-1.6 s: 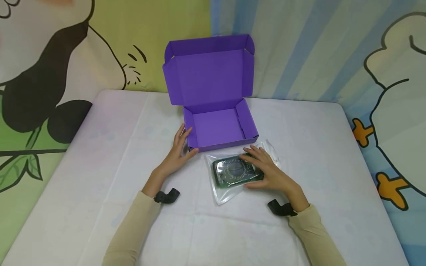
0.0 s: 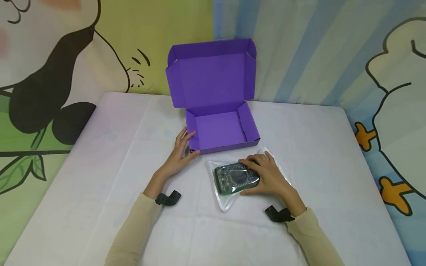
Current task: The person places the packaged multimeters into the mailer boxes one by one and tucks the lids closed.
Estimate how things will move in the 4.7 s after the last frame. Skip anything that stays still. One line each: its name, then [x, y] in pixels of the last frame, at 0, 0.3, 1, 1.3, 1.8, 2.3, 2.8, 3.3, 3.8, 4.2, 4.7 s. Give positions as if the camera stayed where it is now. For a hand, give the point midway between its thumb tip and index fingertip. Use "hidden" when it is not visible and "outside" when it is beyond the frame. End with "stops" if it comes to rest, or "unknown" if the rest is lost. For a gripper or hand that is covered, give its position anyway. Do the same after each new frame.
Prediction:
bagged green multimeter: [242, 177] [241, 176] [240, 167] [238, 159] [236, 155] [235, 154] [231, 151] [227, 149] [227, 146] [226, 143] [224, 140]
right hand: [239, 178] [238, 178] [237, 168] [235, 162] [232, 157] [231, 154] unknown

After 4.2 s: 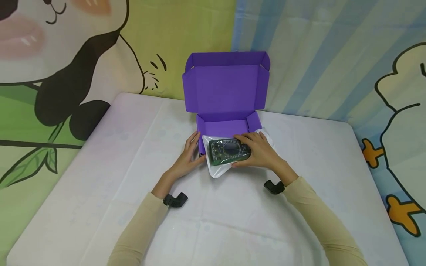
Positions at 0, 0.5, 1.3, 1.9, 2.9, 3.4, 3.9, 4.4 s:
bagged green multimeter: [236, 150] [234, 147] [231, 138] [229, 137] stops
right hand: [232, 152] [231, 148] [228, 140] [226, 137] [224, 135] [224, 135] [223, 135] [223, 130]

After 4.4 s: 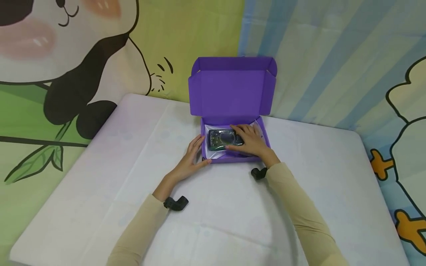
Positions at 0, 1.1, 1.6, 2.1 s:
left hand: [205, 149] [187, 110] [189, 90] [190, 79]
right hand: [227, 135] [251, 121] [270, 94] [279, 72]

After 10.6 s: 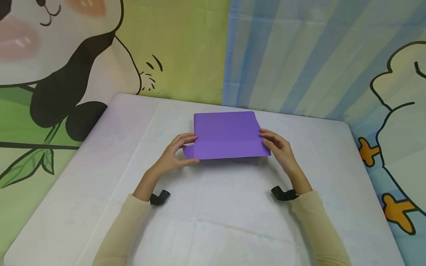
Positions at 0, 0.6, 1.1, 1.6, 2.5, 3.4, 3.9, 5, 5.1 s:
left hand: [195, 150] [194, 155] stops
right hand: [261, 137] [259, 144] [260, 147] [260, 148] [259, 150] [260, 150] [261, 149] [260, 162] [260, 163]

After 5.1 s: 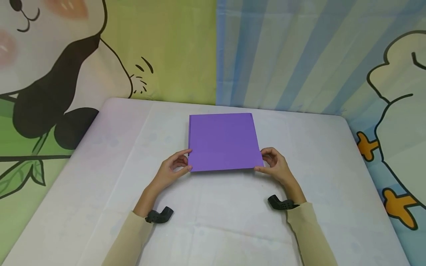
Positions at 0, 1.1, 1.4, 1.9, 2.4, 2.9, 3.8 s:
right hand: [257, 163] [259, 167] [258, 165] [259, 162] [259, 152] [256, 156] [254, 157]

